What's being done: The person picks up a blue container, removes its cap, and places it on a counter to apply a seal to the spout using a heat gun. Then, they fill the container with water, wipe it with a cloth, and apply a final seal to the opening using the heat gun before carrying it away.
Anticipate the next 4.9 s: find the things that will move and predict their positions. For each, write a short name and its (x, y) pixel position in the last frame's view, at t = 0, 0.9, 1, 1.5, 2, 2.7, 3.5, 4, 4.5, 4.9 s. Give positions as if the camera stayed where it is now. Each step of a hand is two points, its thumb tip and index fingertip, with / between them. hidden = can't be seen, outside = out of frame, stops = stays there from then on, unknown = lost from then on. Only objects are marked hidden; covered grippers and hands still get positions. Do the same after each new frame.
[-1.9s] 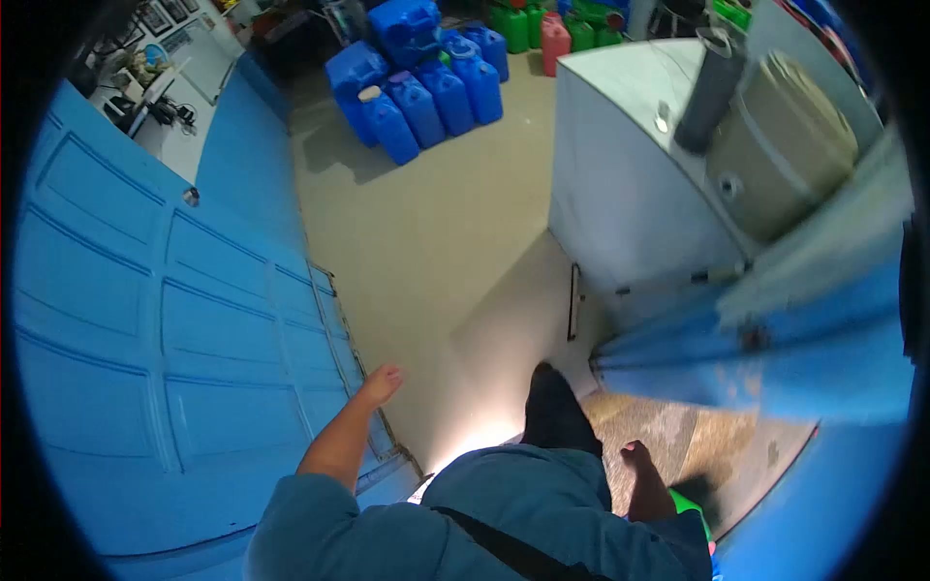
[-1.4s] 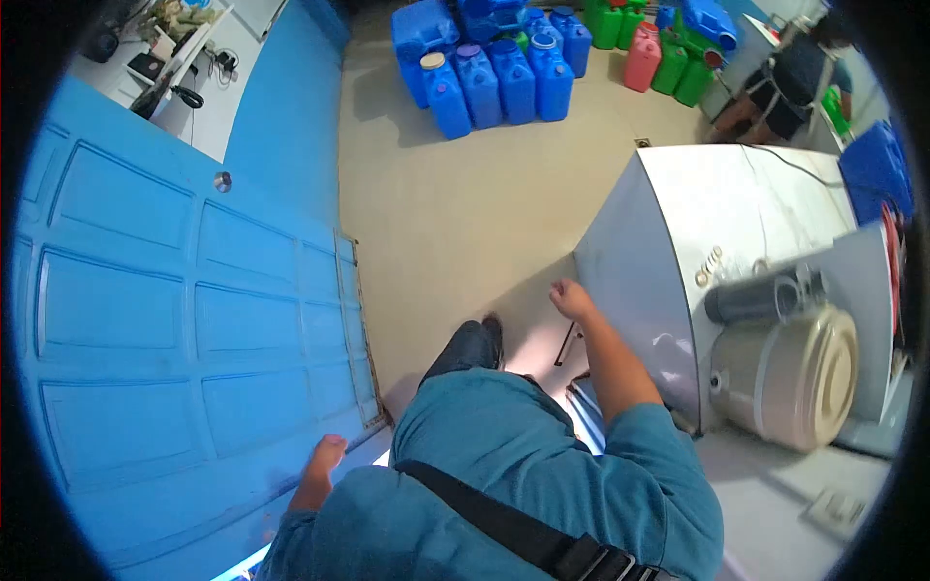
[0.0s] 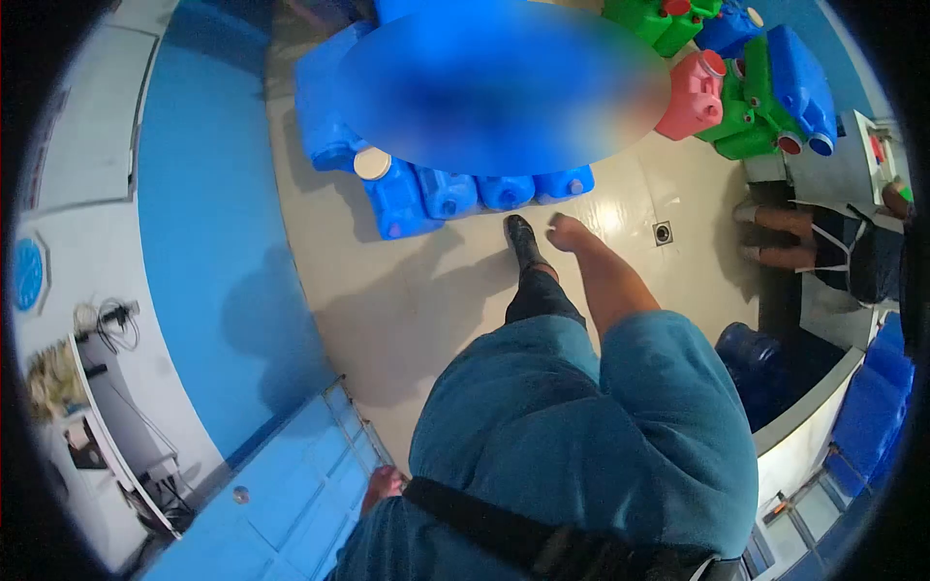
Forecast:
blue plastic water container: (506, 186) (502, 180) (503, 186) (466, 318) (548, 508) (677, 555) (582, 481) (367, 385) (355, 359) (443, 336)
large round blue cap: hidden (502, 137) (504, 147) (398, 243) (378, 530) (717, 574) (718, 538) (761, 423) (766, 419) (774, 435)
left hand: (399, 473)/(405, 475) (401, 437)/(398, 437) (427, 430)/(421, 427) (435, 422)/(424, 425) (630, 564)/(617, 566) (756, 564)/(731, 575) (733, 536)/(705, 561) (760, 435)/(751, 436) (762, 435)/(759, 428) (774, 442)/(771, 447)
right hand: (547, 234)/(552, 224) (484, 182)/(507, 176) (488, 194)/(503, 194) (458, 262)/(467, 258) (487, 482)/(462, 476) outside (600, 545)/(582, 545) (433, 416)/(414, 415) (441, 379)/(426, 379) (454, 388)/(444, 390)

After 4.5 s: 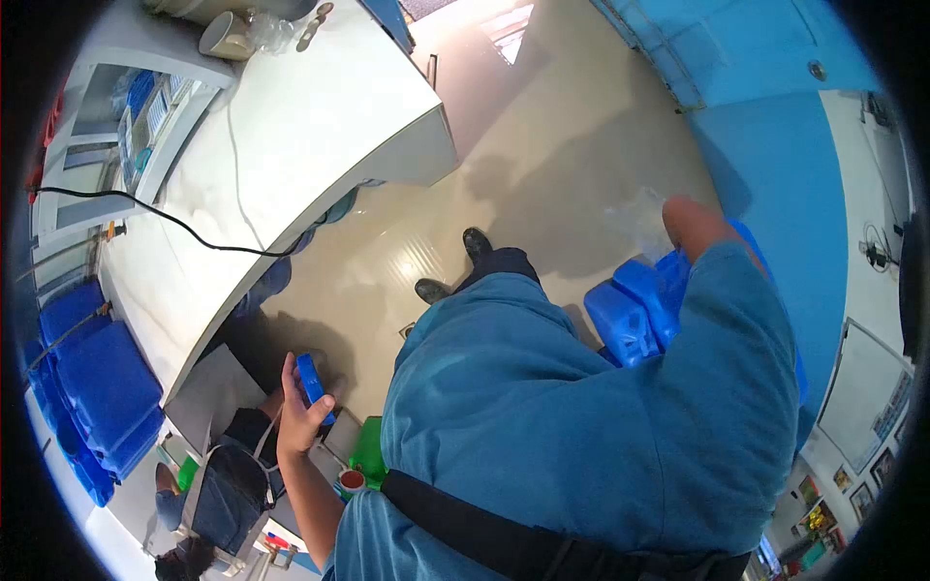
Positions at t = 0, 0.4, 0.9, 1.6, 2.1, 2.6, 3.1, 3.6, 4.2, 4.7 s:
blue plastic water container: (734, 261) (660, 269) (607, 179) (90, 348) (79, 320) (72, 318) (76, 333) stops
large round blue cap: (314, 388) (260, 382) (142, 336) hidden hidden hidden hidden hidden (126, 366) (126, 366)
printed plastic shrink seal: hidden hidden hidden hidden hidden hidden (86, 202) (80, 259) (65, 310) (72, 405)
left hand: (332, 401)/(291, 356) (296, 400)/(249, 352) (169, 304)/(144, 318) unknown
right hand: (663, 236)/(670, 223) (647, 221)/(649, 206) (849, 165)/(831, 85) (49, 393)/(55, 367) (133, 128)/(140, 126) (125, 65)/(130, 55) (82, 195)/(87, 179) (87, 243)/(90, 229) (65, 317)/(69, 312) (68, 406)/(72, 400)

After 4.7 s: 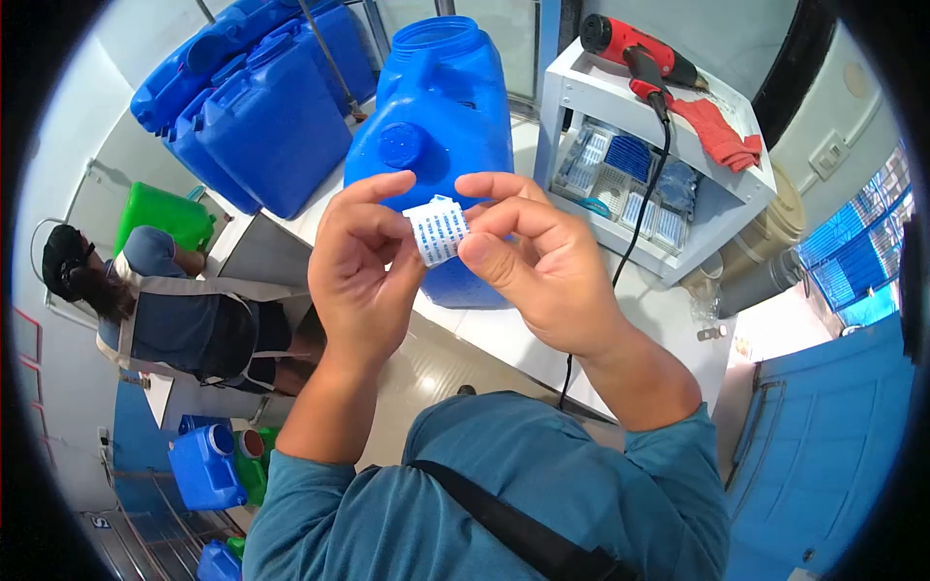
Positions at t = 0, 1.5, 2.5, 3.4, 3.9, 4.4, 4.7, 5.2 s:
blue plastic water container: (433, 145) (433, 145) (433, 145) (433, 145) (433, 145) (433, 145) (433, 145) (440, 177)
printed plastic shrink seal: (437, 231) (389, 151) (406, 143) (420, 148) (411, 144) (411, 144) (411, 144) (423, 142)
red and black heat gun: (636, 51) (760, 35) (714, 283) (670, 339) (646, 335) (655, 245) (745, 94) (626, 54)
left hand: (419, 231)/(399, 226) (377, 151)/(369, 129) (396, 168)/(438, 97) (385, 160)/(455, 101) (336, 158)/(348, 68) (403, 170)/(395, 109) (384, 177)/(416, 117) (441, 54)/(418, 69)
right hand: (468, 247)/(459, 241) (791, 81)/(734, 46) (689, 380)/(689, 316) (609, 383)/(624, 376) (612, 423)/(614, 371) (648, 352)/(639, 275) (729, 124)/(709, 121) (628, 53)/(636, 48)

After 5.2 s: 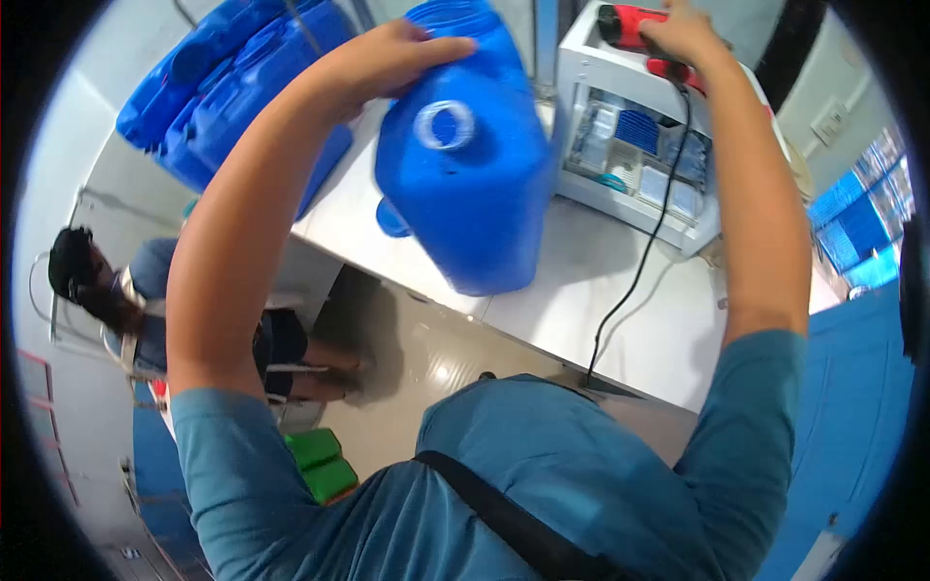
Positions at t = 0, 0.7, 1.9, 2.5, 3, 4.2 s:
blue plastic water container: (465, 160) (411, 164) (397, 103) (400, 119) stops
large round blue cap: (392, 218) hidden hidden (375, 194) (495, 256) (645, 255)
printed plastic shrink seal: (445, 125) (328, 132) outside hidden hidden hidden
red and black heat gun: (639, 29) (666, 46) stops
left hand: (465, 32)/(433, 50) (396, 228)/(384, 195) (396, 141)/(319, 99) (391, 216)/(365, 197) (488, 295)/(459, 258) (509, 214)/(525, 230)
right hand: (644, 29)/(649, 23) (372, 70)/(359, 59) (489, 107)/(489, 125) (539, 208)/(543, 216) (668, 216)/(674, 209) (645, 269)/(656, 242)

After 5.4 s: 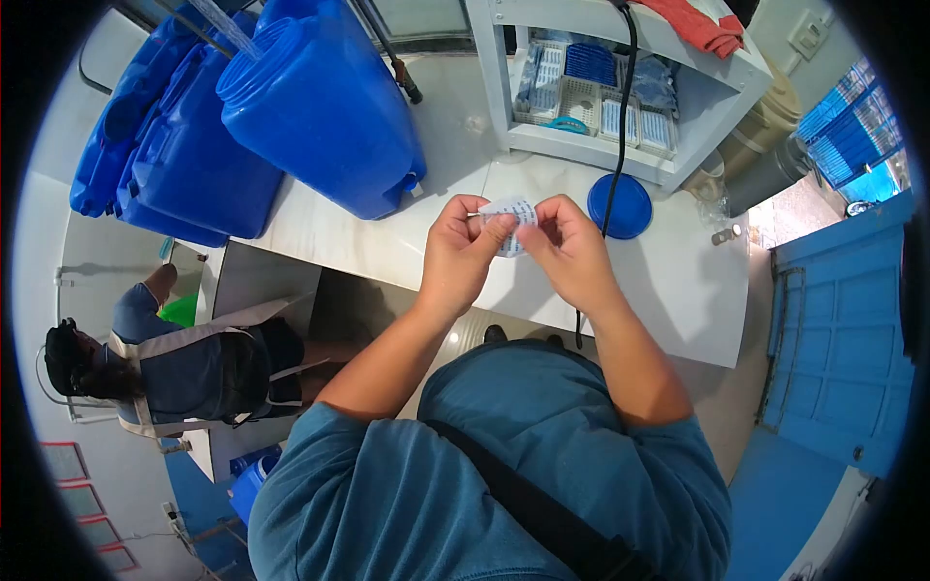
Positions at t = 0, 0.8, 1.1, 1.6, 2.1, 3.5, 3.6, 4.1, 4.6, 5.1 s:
printed plastic shrink seal: (507, 225) (412, 217) (396, 202) (411, 187) (414, 191) (419, 193) (418, 190) stops
red and black heat gun: hidden outside outside outside (702, 107) (553, 215) (533, 212) (524, 210) outside outside
left hand: (500, 213)/(495, 205) (402, 221)/(400, 223) (394, 207)/(387, 214) (417, 190)/(400, 194) (423, 195)/(404, 194) (433, 200)/(406, 184) (431, 202)/(406, 184) (424, 213)/(403, 185) (197, 117)/(212, 96) (210, 84)/(249, 67)
right hand: (526, 223)/(536, 221) outside outside unknown

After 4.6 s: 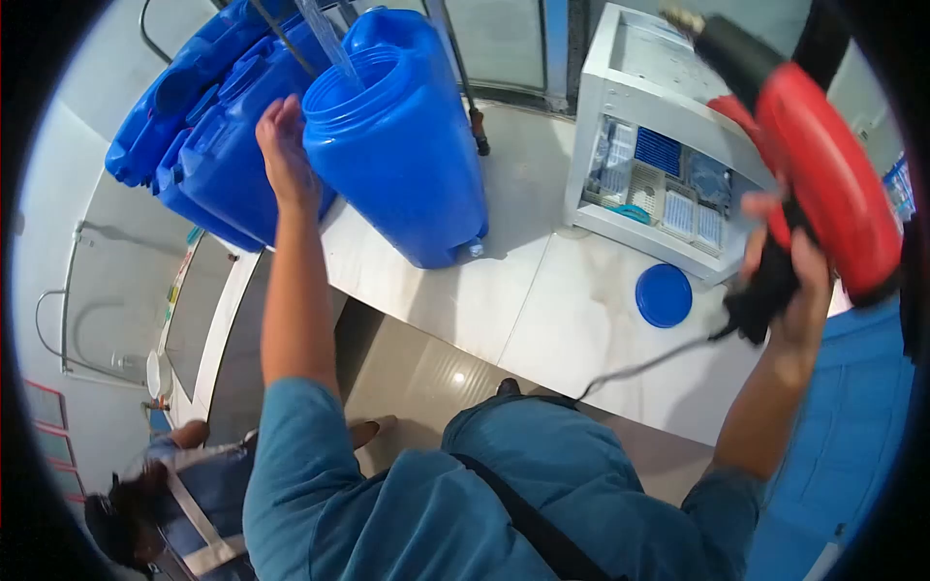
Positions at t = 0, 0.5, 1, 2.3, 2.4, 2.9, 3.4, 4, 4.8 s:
large round blue cap: (663, 295) (663, 295) (663, 295) (663, 295) (663, 295) (612, 295) (579, 261) (574, 283) (642, 359)
red and black heat gun: (806, 153) (671, 31) (686, 80) stops
red cloth: (734, 116) (734, 116) (771, 134) (796, 404) (783, 414) (754, 407) (622, 304) (635, 303) (684, 310)
left hand: (269, 126)/(287, 106) (288, 93)/(333, 85) (286, 97)/(330, 96) (631, 325)/(632, 276) (652, 330)/(648, 274) (606, 333)/(602, 258) (556, 286)/(611, 258) (546, 268)/(639, 241) (634, 430)/(631, 283)
right hand: (797, 226)/(770, 171) (668, 52)/(705, 31) (755, 135)/(746, 132) (820, 403)/(827, 360) (805, 417)/(812, 375) (769, 413)/(771, 377) (600, 332)/(616, 288) (602, 348)/(626, 282) (670, 315)/(648, 259)

